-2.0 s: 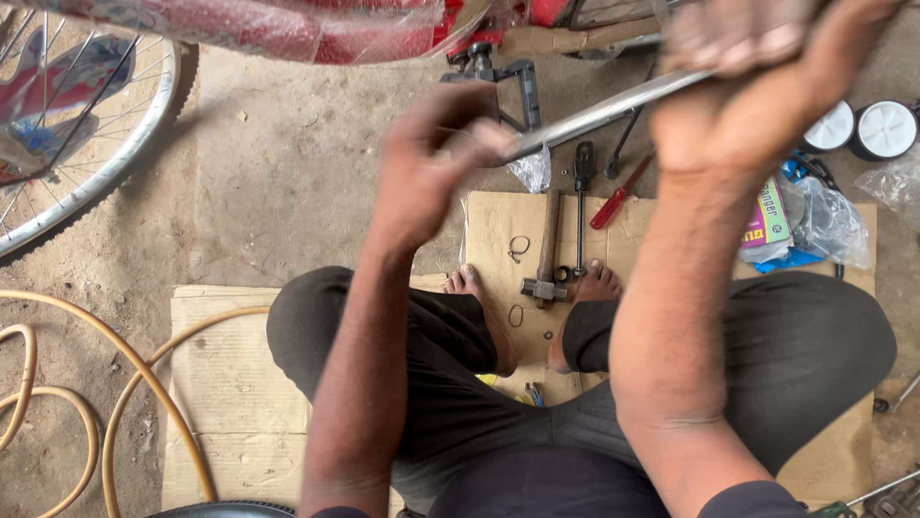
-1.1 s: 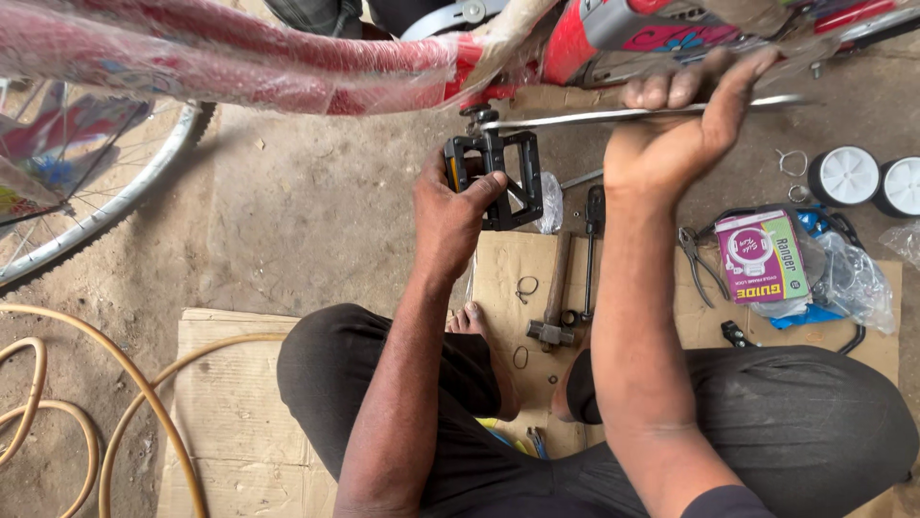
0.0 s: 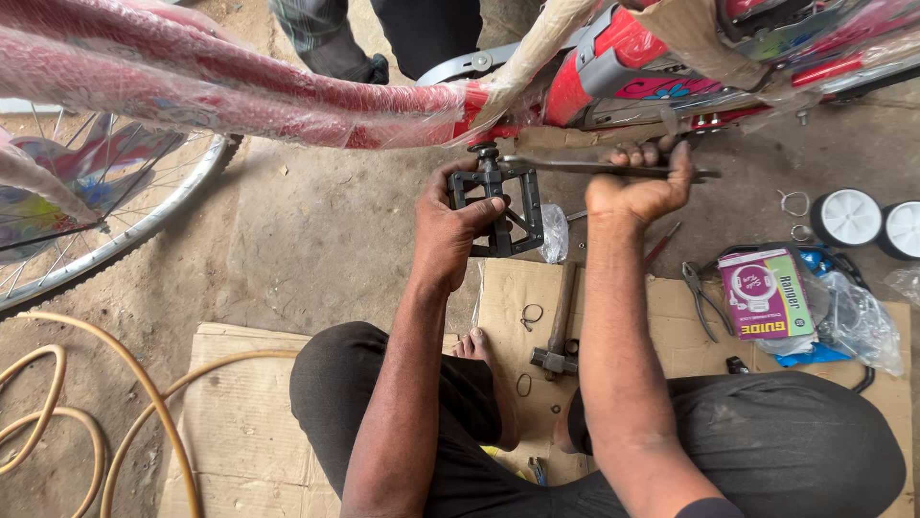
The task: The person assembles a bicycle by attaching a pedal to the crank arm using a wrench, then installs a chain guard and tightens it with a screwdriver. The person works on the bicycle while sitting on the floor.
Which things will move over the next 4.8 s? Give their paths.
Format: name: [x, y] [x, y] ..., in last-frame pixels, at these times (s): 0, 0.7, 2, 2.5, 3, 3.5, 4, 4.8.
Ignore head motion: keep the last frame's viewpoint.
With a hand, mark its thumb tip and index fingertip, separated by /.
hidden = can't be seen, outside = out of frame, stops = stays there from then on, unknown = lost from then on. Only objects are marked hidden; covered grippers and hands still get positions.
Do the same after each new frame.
silver open-ended wrench: [611, 168] [458, 167] [641, 143] [457, 228] [613, 158] [377, 201] [457, 174] [593, 128]
left hand: [498, 203]/[477, 165] [502, 213]/[483, 178] [498, 210]/[480, 179] [500, 205]/[491, 185] [500, 203]/[487, 176] [498, 203]/[490, 188] stops
right hand: [690, 144]/[669, 148] [431, 172]/[437, 146] [665, 135]/[635, 129] [399, 188]/[399, 173] [698, 127]/[675, 131] [358, 205]/[354, 191] [499, 158]/[508, 112] [522, 133]/[503, 119]

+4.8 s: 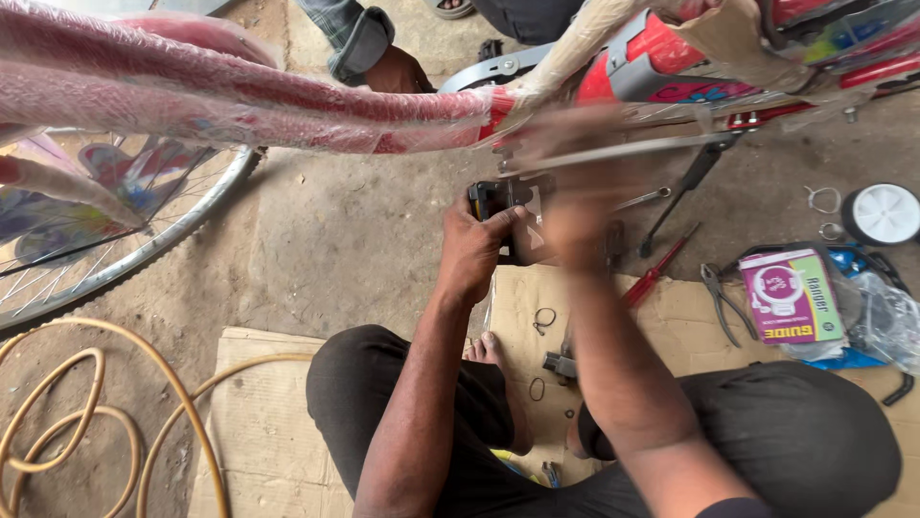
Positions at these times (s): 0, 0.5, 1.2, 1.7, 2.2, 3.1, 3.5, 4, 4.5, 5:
black bicycle pedal: [503, 220] [514, 238] [508, 219] [516, 216] [535, 205] [511, 223] [515, 224] [532, 223] [518, 223] [535, 217]
silver open-ended wrench: [618, 151] [643, 176] [632, 153] [648, 126] [433, 168] [594, 181] [648, 144] [451, 182] [620, 162] [637, 155]
left hand: [519, 218]/[508, 201] [521, 224]/[513, 208] [512, 213]/[500, 196] [519, 209]/[507, 195] [520, 211]/[509, 198] [514, 213]/[505, 197] [520, 214]/[507, 203] [516, 241]/[515, 219] [520, 213]/[512, 203] [517, 234]/[514, 205]
right hand: [545, 156]/[525, 142] [549, 171]/[544, 161] [692, 134]/[669, 138] [661, 112]/[647, 123] [404, 184]/[407, 186] [641, 161]/[626, 168] [657, 157]/[635, 147] [403, 226]/[420, 197] [687, 133]/[664, 139] [442, 188]/[437, 188]

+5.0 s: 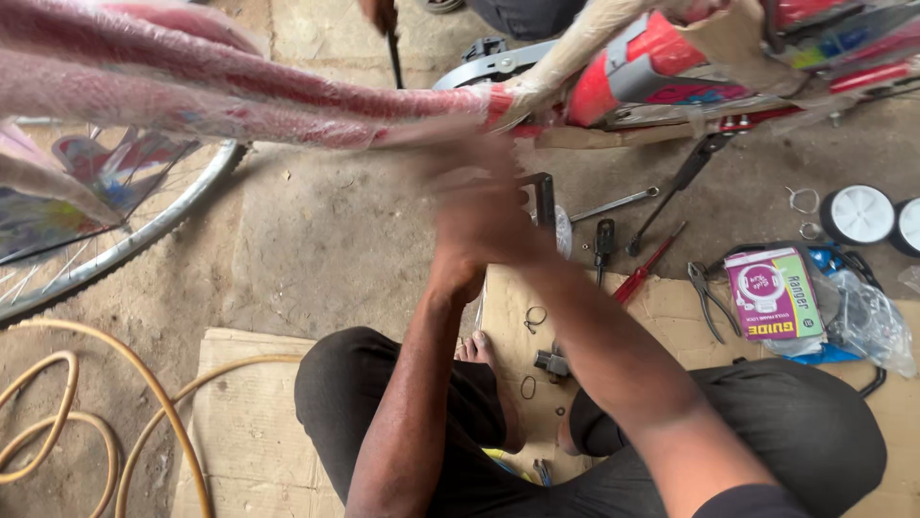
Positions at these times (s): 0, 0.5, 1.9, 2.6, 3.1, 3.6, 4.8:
black bicycle pedal: [529, 210] [511, 221] [538, 206] [553, 210] [564, 211] [558, 216] [582, 210]
silver open-ended wrench: [632, 149] [664, 139] [564, 132] [455, 195] [480, 193] [490, 182] [498, 180]
left hand: [510, 227]/[507, 198] [508, 215]/[500, 201] [551, 205]/[545, 190] [557, 202]/[546, 195] [444, 223]/[423, 183] [474, 206]/[459, 210] [483, 196]/[475, 195]
right hand: [432, 180]/[428, 180] [659, 124]/[639, 140] [515, 119]/[515, 119] [404, 209]/[403, 198] [546, 195]/[605, 148] [539, 204]/[562, 188] [564, 199]/[602, 176]

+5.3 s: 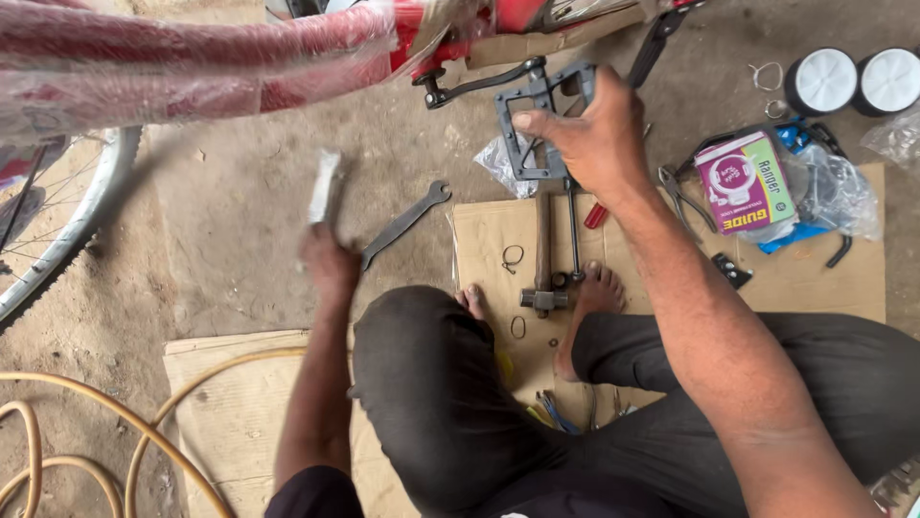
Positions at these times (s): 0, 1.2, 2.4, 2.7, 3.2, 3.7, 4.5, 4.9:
black bicycle pedal: [543, 124] [538, 122] [530, 117] [530, 121] [534, 129] [549, 101] [559, 98] [549, 127]
silver open-ended wrench: [325, 209] [275, 197] stops
dark gray flat wrench: [401, 226] [392, 180] [398, 117] [419, 113] [434, 133] [445, 121] [469, 142] [420, 209]
left hand: [353, 245]/[334, 228] [423, 222]/[412, 227] [397, 118]/[399, 146] [425, 126]/[416, 128] [437, 140]/[429, 135] [418, 153]/[400, 157] [478, 134]/[476, 133] [379, 222]/[372, 217]
right hand: [521, 123]/[557, 89] [449, 227]/[446, 219] [511, 150]/[550, 87] [513, 150]/[546, 92] [514, 148]/[543, 97] [531, 129]/[566, 95] [548, 123]/[579, 87] [428, 223]/[426, 147]

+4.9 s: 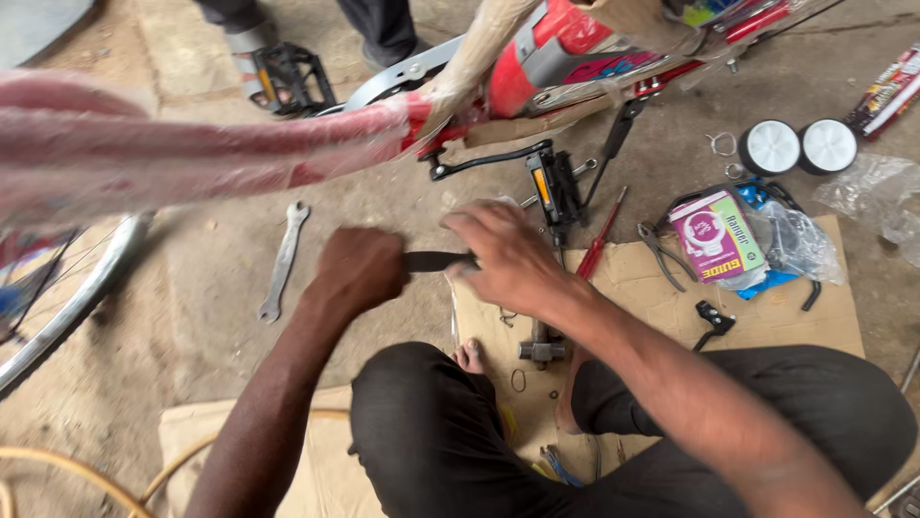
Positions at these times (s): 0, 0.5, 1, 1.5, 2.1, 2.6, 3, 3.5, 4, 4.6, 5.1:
black bicycle pedal: [553, 189] [553, 189] [544, 182] [551, 201] [563, 181] [569, 222] [558, 194] [564, 179] [566, 197] [561, 176] [561, 155]
dark gray flat wrench: [428, 262] [622, 67] [582, 98] [530, 171] [477, 184] [470, 186] [456, 192] [444, 182] [441, 188] [455, 198] [442, 211]
left hand: [400, 271]/[393, 267] [513, 168]/[497, 162] [550, 186]/[545, 173] [550, 177]/[545, 161] [554, 174]/[559, 168] [464, 236]/[449, 219] [449, 222]/[426, 221] [435, 215]/[430, 210] [426, 215]/[419, 215] [436, 232]/[419, 233] [443, 208]/[435, 197]
right hand: [451, 269]/[453, 205] [581, 97]/[593, 84] [556, 112]/[565, 97] [494, 202]/[492, 178] [390, 216]/[394, 217] [549, 176]/[575, 141] [540, 196]/[543, 185] [531, 201]/[540, 181] [538, 202]/[544, 185] [534, 194]/[538, 183] [530, 189]/[536, 176]

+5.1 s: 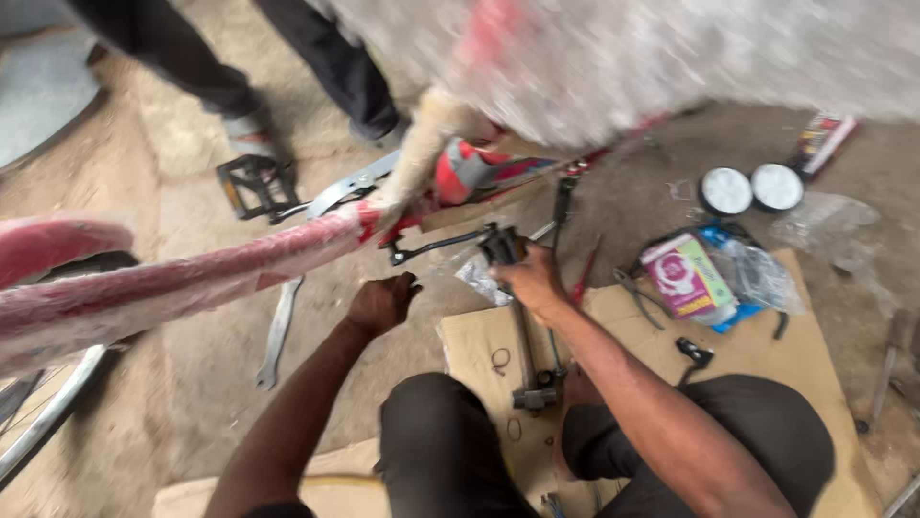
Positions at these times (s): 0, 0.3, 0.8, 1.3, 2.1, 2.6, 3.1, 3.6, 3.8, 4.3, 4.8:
black bicycle pedal: [502, 252] [495, 256] [477, 250] [495, 256] [493, 305] [393, 367] [448, 308] [448, 308] [448, 308] [448, 308] hidden
dark gray flat wrench: [424, 281] [437, 248] [452, 259] [420, 259] [388, 342] stops
purple and green Ranger box: [689, 279] [689, 279] [689, 279] [689, 279] [689, 279] [689, 279] [689, 279] [706, 278] [681, 277] [701, 265] [692, 265]
left hand: [418, 287]/[411, 277] [418, 280]/[412, 275] [411, 284]/[415, 284] [406, 267]/[405, 267] [376, 374]/[358, 354] [593, 325]/[583, 294] [740, 301]/[733, 270] [709, 285]/[702, 260] [715, 282]/[708, 256] [427, 142]/[405, 122] [364, 83]/[350, 76]
right hand: [494, 264]/[499, 250] [501, 251]/[515, 236] [498, 262]/[504, 255] [494, 264]/[500, 251] [471, 310]/[486, 264] [478, 351]/[473, 312] [749, 248]/[753, 227] [724, 304]/[756, 290] [697, 306]/[714, 294] [728, 295]/[733, 275] [739, 301]/[748, 267]

